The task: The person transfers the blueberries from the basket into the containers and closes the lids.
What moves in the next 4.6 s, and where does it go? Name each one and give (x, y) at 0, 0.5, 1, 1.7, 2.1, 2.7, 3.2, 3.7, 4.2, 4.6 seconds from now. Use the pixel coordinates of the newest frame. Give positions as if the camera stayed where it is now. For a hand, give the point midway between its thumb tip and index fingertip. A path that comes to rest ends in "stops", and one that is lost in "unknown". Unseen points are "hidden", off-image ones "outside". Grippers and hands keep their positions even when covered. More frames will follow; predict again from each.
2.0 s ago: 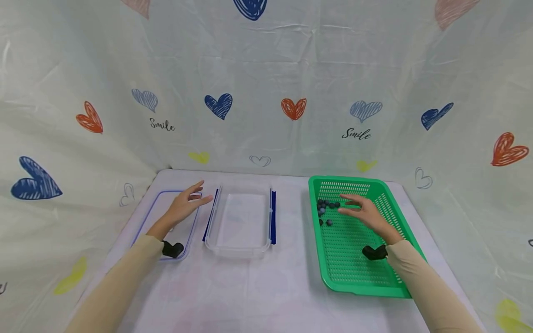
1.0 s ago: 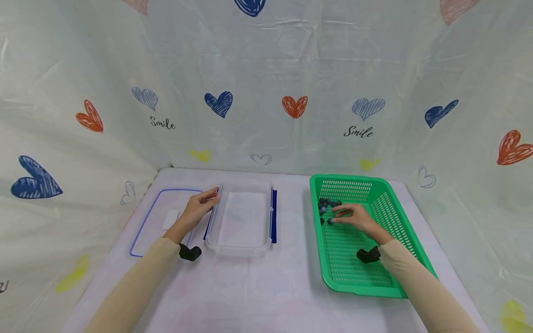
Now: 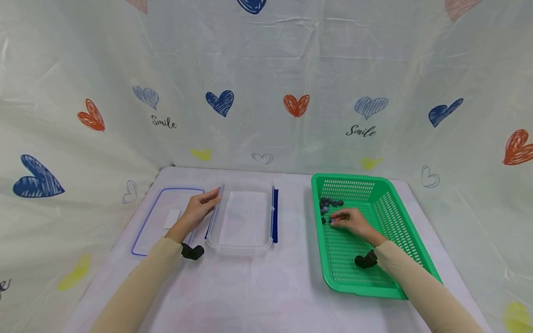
blueberry: (331, 221) (332, 220) (333, 216) (337, 207) (338, 202) (332, 197) (318, 195) (297, 193) (273, 195) (266, 196)
right hand: (330, 222) (331, 222) (332, 218) (338, 208) (339, 204) (333, 199) (321, 196) (302, 193) (279, 195) (272, 196)

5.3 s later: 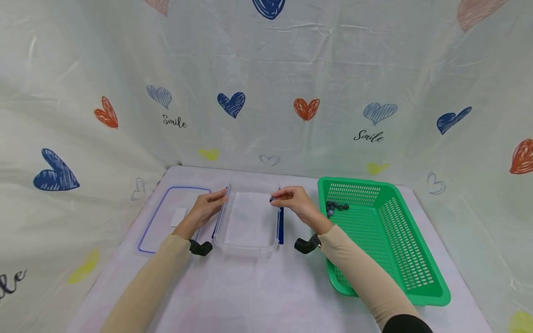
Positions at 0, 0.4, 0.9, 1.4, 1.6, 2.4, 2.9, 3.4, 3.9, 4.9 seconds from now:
blueberry: (272, 200) (269, 199) (258, 203) stops
right hand: (269, 201) (266, 201) (266, 201) (269, 197) (274, 194) (306, 183) (327, 185) (335, 194) (334, 205) (329, 222)

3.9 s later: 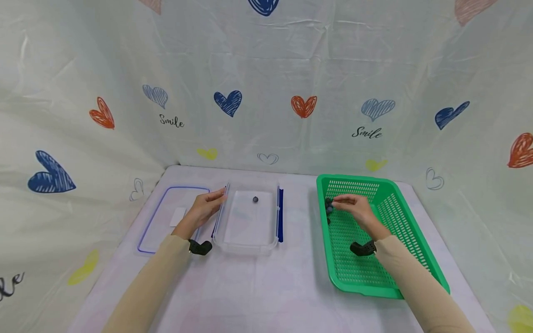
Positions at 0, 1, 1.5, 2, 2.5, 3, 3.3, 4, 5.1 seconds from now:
blueberry: (328, 221) (328, 221) (329, 220) (329, 219) (330, 216) (335, 207) (337, 201) (328, 195) (297, 183)
right hand: (333, 203) (328, 219) (327, 223) (328, 222) (328, 219) (334, 210) (336, 203) (328, 197) (296, 185)

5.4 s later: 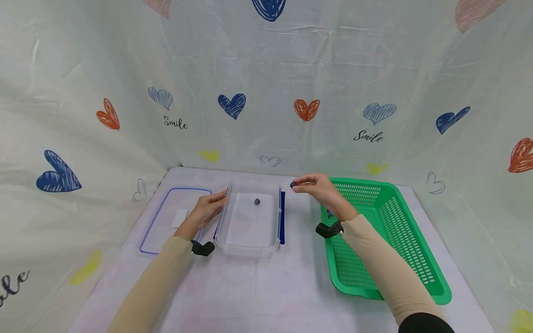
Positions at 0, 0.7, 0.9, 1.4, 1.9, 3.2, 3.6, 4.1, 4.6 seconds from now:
blueberry: (292, 185) (278, 189) (275, 191) (271, 193) (269, 193) (260, 212) stops
right hand: (291, 187) (276, 190) (274, 192) (269, 195) (267, 195) (296, 182) (313, 180) (333, 184) (345, 190)

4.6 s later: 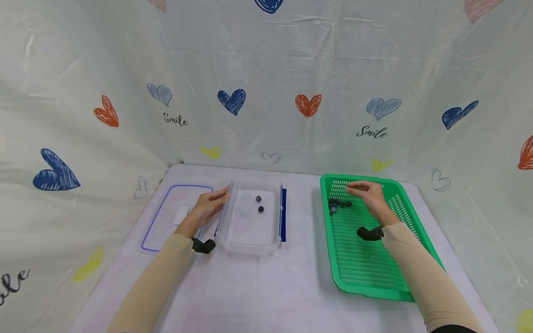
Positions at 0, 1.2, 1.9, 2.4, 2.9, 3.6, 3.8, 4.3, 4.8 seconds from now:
blueberry: (349, 204) (349, 204) (348, 204) (348, 203) (352, 200) (350, 193) (346, 192) (335, 189) (320, 189)
right hand: (347, 187) (350, 200) (347, 204) (348, 203) (352, 199) (350, 193) (346, 192) (336, 188) (320, 188)

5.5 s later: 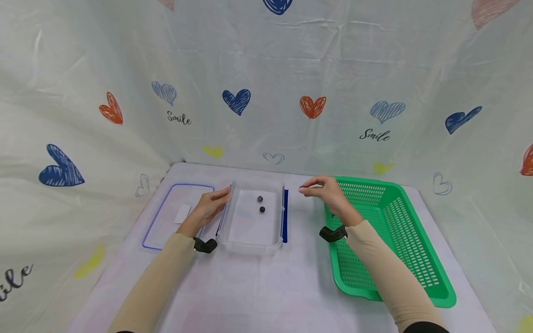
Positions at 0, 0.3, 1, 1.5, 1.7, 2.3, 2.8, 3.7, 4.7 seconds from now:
blueberry: (301, 191) (290, 192) (275, 196) (268, 198) (266, 202) (260, 249) stops
right hand: (299, 190) (288, 191) (272, 196) (267, 199) (266, 200) (273, 191) (295, 183) (339, 187) (347, 198)

